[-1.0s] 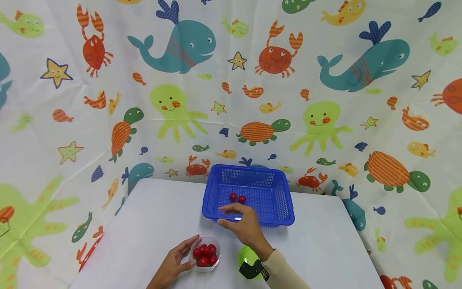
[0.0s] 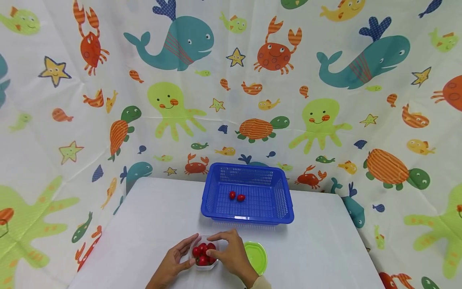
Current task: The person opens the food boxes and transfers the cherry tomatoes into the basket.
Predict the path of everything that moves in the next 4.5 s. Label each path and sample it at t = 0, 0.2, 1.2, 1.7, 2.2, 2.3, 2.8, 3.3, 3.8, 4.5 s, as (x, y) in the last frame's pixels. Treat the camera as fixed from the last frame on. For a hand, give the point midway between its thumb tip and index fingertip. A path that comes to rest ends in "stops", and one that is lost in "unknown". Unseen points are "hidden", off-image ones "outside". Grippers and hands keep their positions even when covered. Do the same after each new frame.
red cherry tomato: (206, 251) (206, 251) (206, 251) (207, 246) (210, 241) (210, 240) (216, 228) (231, 209) (241, 200) (247, 190)
right hand: (202, 247) (200, 249) (197, 252) (200, 246) (202, 241) (203, 240) (210, 227) (227, 209) (236, 200) (244, 189)

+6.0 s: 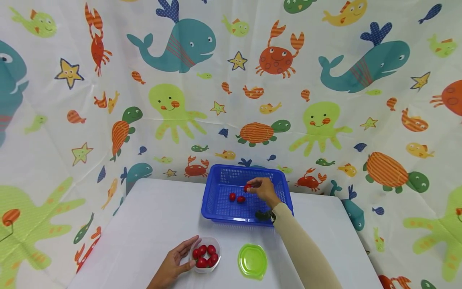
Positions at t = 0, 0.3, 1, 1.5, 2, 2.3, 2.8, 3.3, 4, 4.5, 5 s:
red cherry tomato: (247, 188) (248, 188) (249, 193) (249, 196) (254, 200) stops
right hand: (243, 188) (245, 189) (246, 194) (247, 196) (250, 190) (243, 183) (231, 191) (217, 218) (205, 242) (201, 251) (199, 258)

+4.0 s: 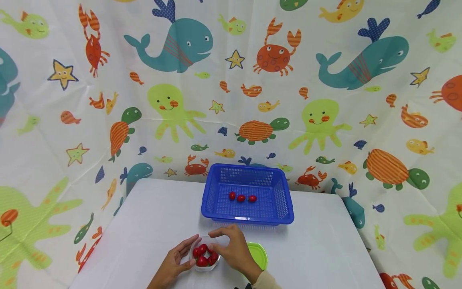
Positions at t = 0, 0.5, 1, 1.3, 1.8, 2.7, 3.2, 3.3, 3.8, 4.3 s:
red cherry tomato: hidden hidden hidden hidden (205, 257) (204, 250) (210, 233) (211, 230) (218, 211) (220, 201)
right hand: (204, 241) (201, 250) (198, 256) (197, 259) (196, 262) (201, 249) (205, 233) (206, 229) (213, 211) (215, 200)

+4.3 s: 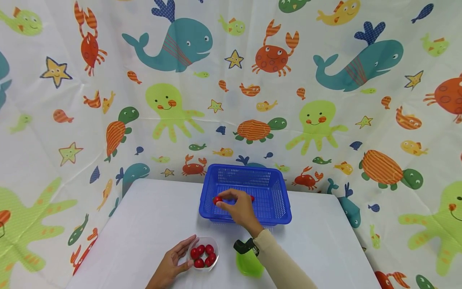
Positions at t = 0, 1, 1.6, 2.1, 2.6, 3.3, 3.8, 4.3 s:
red cherry tomato: (218, 201) (218, 191) (221, 189) (223, 191) (224, 194) (225, 197) stops
right hand: (213, 200) (213, 190) (216, 190) (219, 191) (220, 194) (221, 192) (215, 182) (207, 197)

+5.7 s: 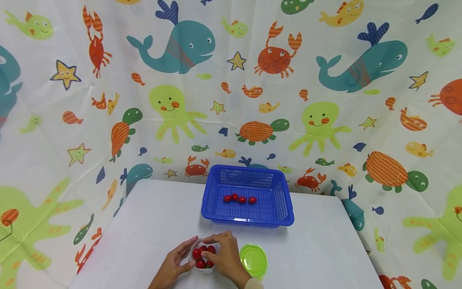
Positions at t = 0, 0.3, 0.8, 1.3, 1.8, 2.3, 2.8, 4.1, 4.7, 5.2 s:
red cherry tomato: (204, 250) (204, 250) (203, 252) (203, 253) (205, 252) (208, 241) (218, 226) (252, 195) (255, 192) (257, 192)
right hand: (197, 249) (194, 253) (192, 254) (191, 257) (193, 254) (202, 242) (213, 228) (247, 196) (251, 195) (254, 195)

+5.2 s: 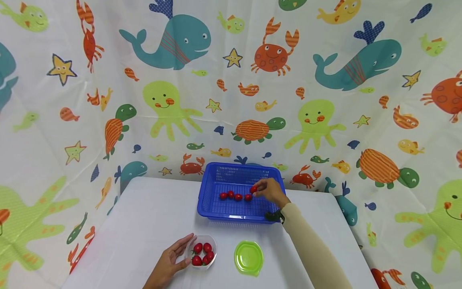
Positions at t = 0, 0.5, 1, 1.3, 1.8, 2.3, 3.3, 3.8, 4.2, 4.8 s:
right hand: (250, 192) (250, 192) (251, 193) (251, 194) (250, 195) (245, 188) (197, 256) (196, 259) (193, 258) (191, 262)

